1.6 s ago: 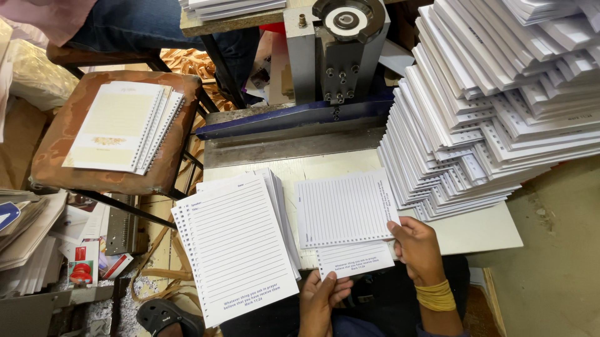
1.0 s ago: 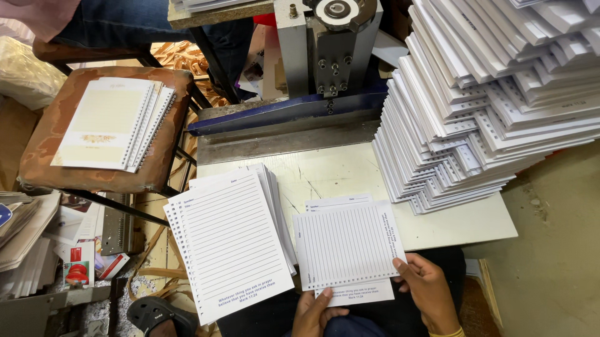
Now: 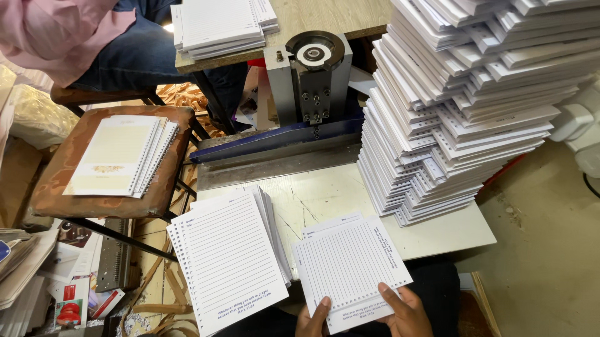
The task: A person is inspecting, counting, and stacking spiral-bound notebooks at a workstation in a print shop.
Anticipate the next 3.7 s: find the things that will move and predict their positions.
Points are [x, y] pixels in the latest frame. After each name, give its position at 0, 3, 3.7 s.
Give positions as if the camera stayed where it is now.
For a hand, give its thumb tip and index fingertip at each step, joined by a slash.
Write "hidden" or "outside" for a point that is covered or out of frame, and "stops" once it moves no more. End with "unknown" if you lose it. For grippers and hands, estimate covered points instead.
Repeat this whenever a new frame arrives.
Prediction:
thin bundle of punched lined pages: [352, 267] outside hidden

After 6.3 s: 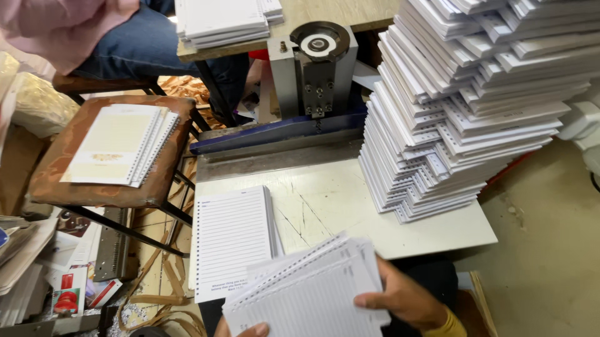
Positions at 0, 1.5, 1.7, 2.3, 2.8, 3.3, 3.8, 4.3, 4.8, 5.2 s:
thick stack of punched lined pages: [305, 298] [362, 235] [362, 235] [364, 235] [364, 236] [229, 238] [225, 238] [233, 232] [251, 225] [248, 223]
left hand: [266, 329]/[255, 303] [331, 260]/[308, 222] [333, 258]/[312, 225] [326, 264]/[311, 228] [332, 266]/[312, 234] [212, 286]/[192, 282] [151, 314]/[166, 303] [178, 275]/[218, 249] [211, 268]/[220, 254] [252, 234]/[264, 242]
right hand: [356, 307]/[348, 262] [393, 256]/[399, 211] [393, 256]/[403, 214] [394, 259]/[404, 216] [397, 259]/[403, 214] [208, 201]/[216, 202] [239, 155]/[236, 158] [299, 270]/[289, 237] [297, 270]/[327, 284] [292, 274]/[313, 282]

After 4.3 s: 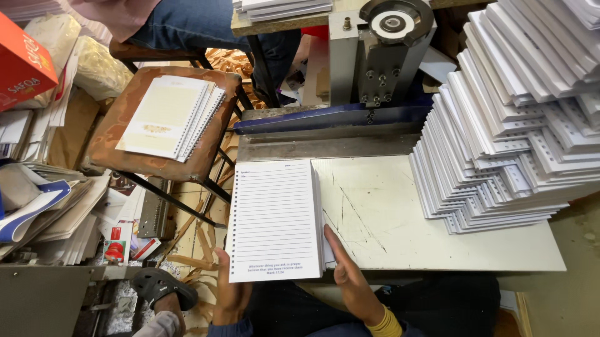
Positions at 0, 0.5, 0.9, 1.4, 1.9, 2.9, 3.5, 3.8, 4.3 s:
thick stack of punched lined pages: [275, 221] [292, 215] [291, 214] [291, 207] [293, 206] [284, 204] [291, 209] stops
left hand: [216, 253]/[255, 232] [253, 257]/[261, 243] [294, 226]/[304, 235] [293, 221]/[305, 233] [303, 220]/[301, 233] [300, 222]/[301, 234] [324, 239]/[303, 235] [323, 239]/[300, 234] [327, 239]/[304, 239]
right hand: [339, 272]/[328, 232] [334, 267]/[364, 287] [328, 270]/[348, 281] [328, 271]/[338, 281] [327, 271]/[345, 285] [327, 270]/[342, 285] [331, 272]/[343, 287] [324, 274]/[345, 287] [333, 275]/[344, 287]

